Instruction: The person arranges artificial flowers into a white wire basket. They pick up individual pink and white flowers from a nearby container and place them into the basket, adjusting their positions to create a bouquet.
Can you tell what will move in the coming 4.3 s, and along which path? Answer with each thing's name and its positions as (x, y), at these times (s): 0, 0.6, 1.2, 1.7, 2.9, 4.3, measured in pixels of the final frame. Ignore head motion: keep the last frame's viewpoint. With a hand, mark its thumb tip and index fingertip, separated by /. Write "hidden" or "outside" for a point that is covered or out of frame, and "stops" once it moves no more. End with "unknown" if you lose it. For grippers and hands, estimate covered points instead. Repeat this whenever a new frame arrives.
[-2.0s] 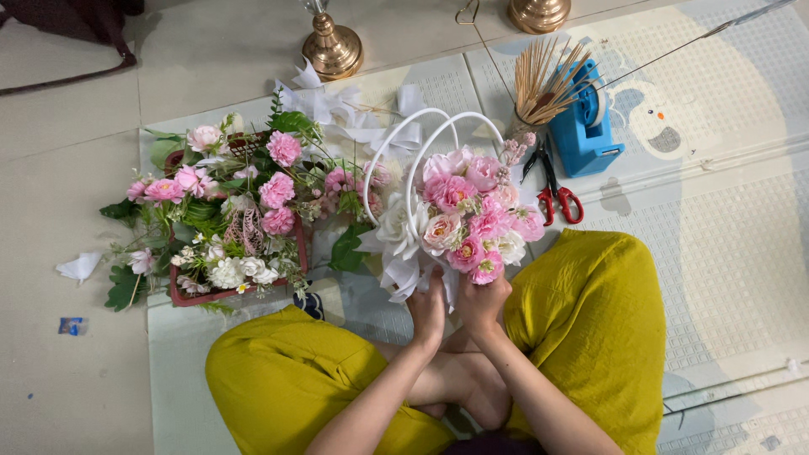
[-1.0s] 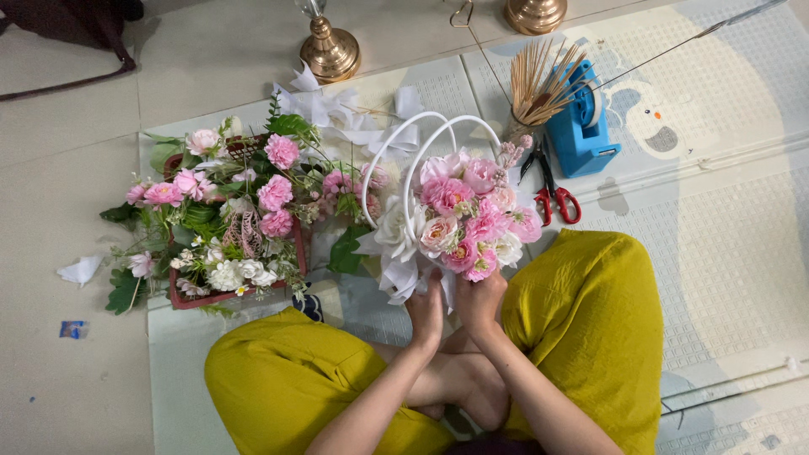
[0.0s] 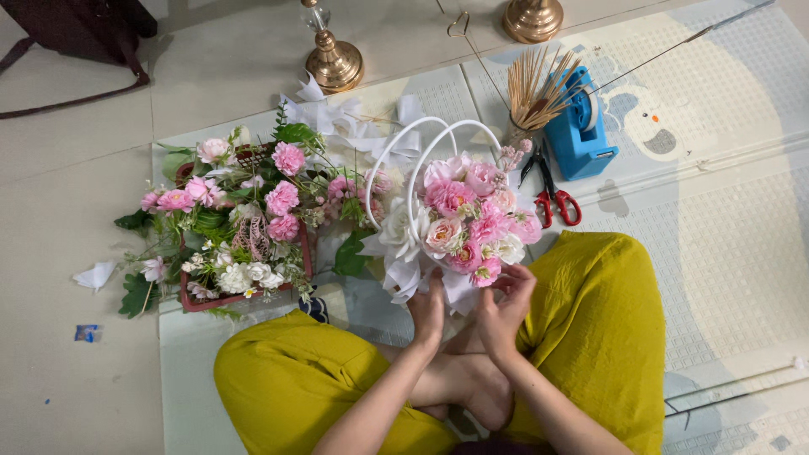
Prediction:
white wire basket of flowers: (456, 219) (465, 211) (466, 208) (466, 215) (470, 230) (462, 201)
left hand: (440, 267)/(406, 261) (411, 227)/(393, 216) (404, 245)/(359, 214) (435, 257)/(421, 244) (358, 255)/(342, 254) (280, 275)/(269, 261)
right hand: (484, 287)/(512, 266) (531, 201)/(524, 192) (510, 231)/(526, 193) (505, 232)/(517, 201) (541, 212)/(522, 195) (517, 208)/(513, 201)

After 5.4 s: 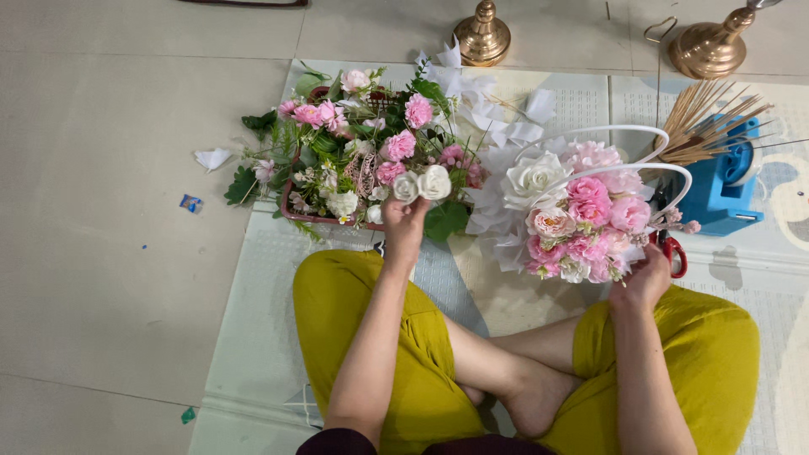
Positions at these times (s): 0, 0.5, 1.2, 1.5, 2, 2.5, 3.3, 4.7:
white wire basket of flowers: (571, 210) (572, 206) (572, 206) (572, 206) (572, 206) (572, 206) (572, 206) (557, 199)
stem with two small white roses: (421, 185) (497, 218) (384, 141) (305, 151) stops
white ruffled carnation: (343, 203) (343, 203) (343, 203) (334, 191) (360, 162) (476, 224) (742, 231) (769, 271)
left hand: (432, 197)/(427, 183) (515, 229)/(511, 211) (406, 159)/(406, 147) (346, 188)/(326, 182) (365, 178)/(362, 170) (457, 213)/(478, 208) (479, 175)/(472, 169) (531, 254)/(539, 252)
right hand: (645, 247)/(649, 248) (526, 269)/(524, 246) (531, 279)/(523, 266) (526, 286)/(517, 270) (538, 281)/(529, 268) (526, 273)/(521, 249) (659, 250)/(656, 243) (688, 256)/(674, 254)

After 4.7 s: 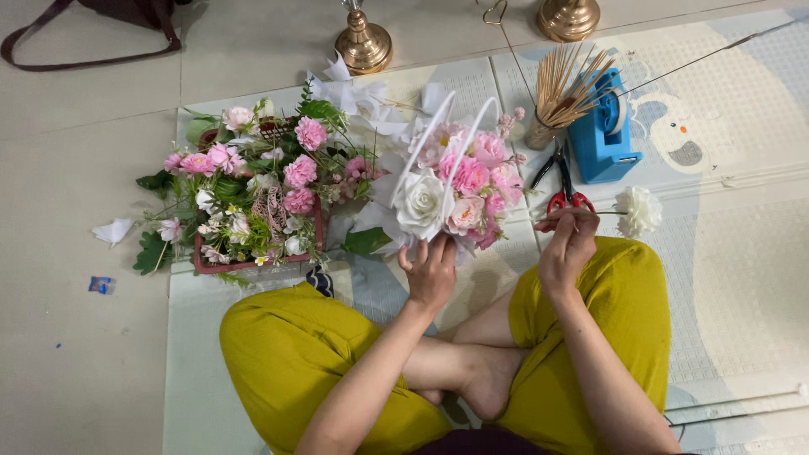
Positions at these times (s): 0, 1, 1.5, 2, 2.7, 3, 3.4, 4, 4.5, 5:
white ruffled carnation: (638, 211) (613, 208) (609, 207) (559, 275) (465, 277) (456, 245) (456, 240) (453, 241) (456, 240) (448, 236)
left hand: (445, 247)/(452, 243) (462, 252)/(446, 220) (462, 257)/(452, 242) (465, 248)/(451, 225) (452, 251)/(438, 236) (451, 246)/(440, 230) (445, 250)/(438, 225) (446, 257)/(437, 228) stops
right hand: (573, 214)/(562, 215) (555, 217)/(548, 217) (553, 217)/(546, 216) (506, 252)/(509, 251) (455, 255)/(455, 243) (455, 251)/(463, 255) (452, 246)/(457, 243) (449, 249)/(456, 239) (461, 251)/(462, 253) (455, 248)/(454, 246)

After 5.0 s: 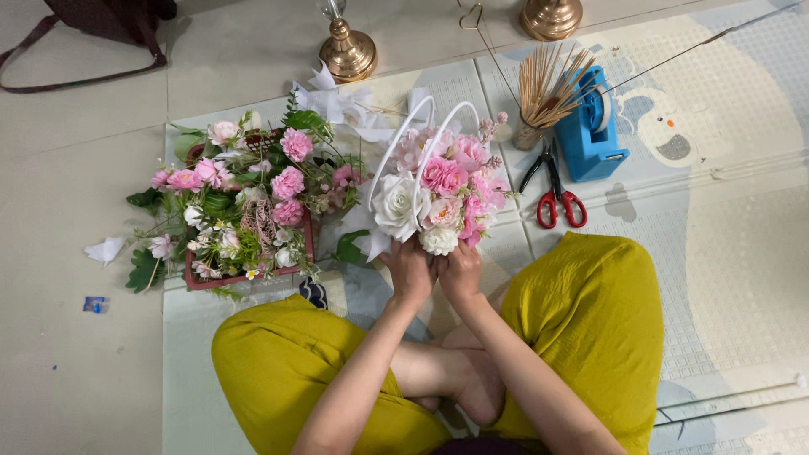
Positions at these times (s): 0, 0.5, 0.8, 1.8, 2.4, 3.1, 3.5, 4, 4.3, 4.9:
left hand: (439, 257)/(424, 235) (435, 255)/(420, 230) (445, 245)/(419, 221) (423, 241)/(427, 224) (424, 240)/(429, 222) (444, 251)/(434, 218) (409, 245)/(405, 236) (414, 216)/(415, 218) (418, 217)/(419, 218) (423, 214)/(423, 218)
right hand: (445, 250)/(445, 249) (448, 261)/(446, 245) (469, 257)/(470, 252) (442, 250)/(444, 240) (447, 247)/(449, 251) (464, 255)/(463, 246) (488, 253)/(498, 237) stops

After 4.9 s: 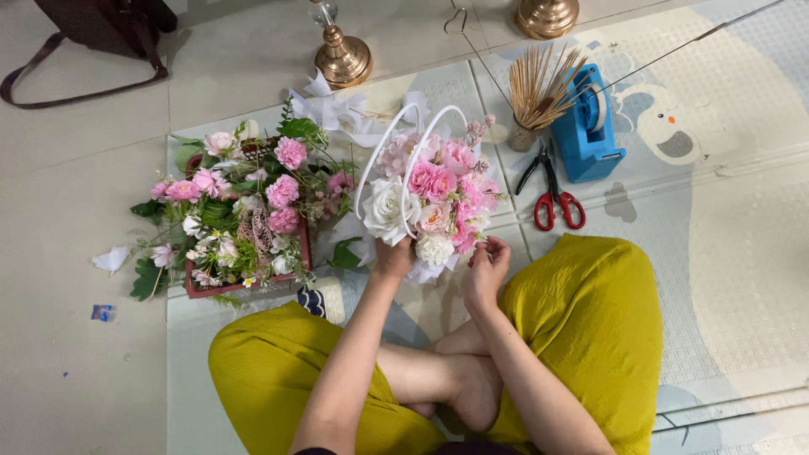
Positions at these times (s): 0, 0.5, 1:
left hand: (411, 222)/(411, 225) (405, 230)/(404, 233) (449, 258)/(440, 215)
right hand: (480, 253)/(490, 239) (488, 249)/(502, 236) (465, 240)/(465, 210)

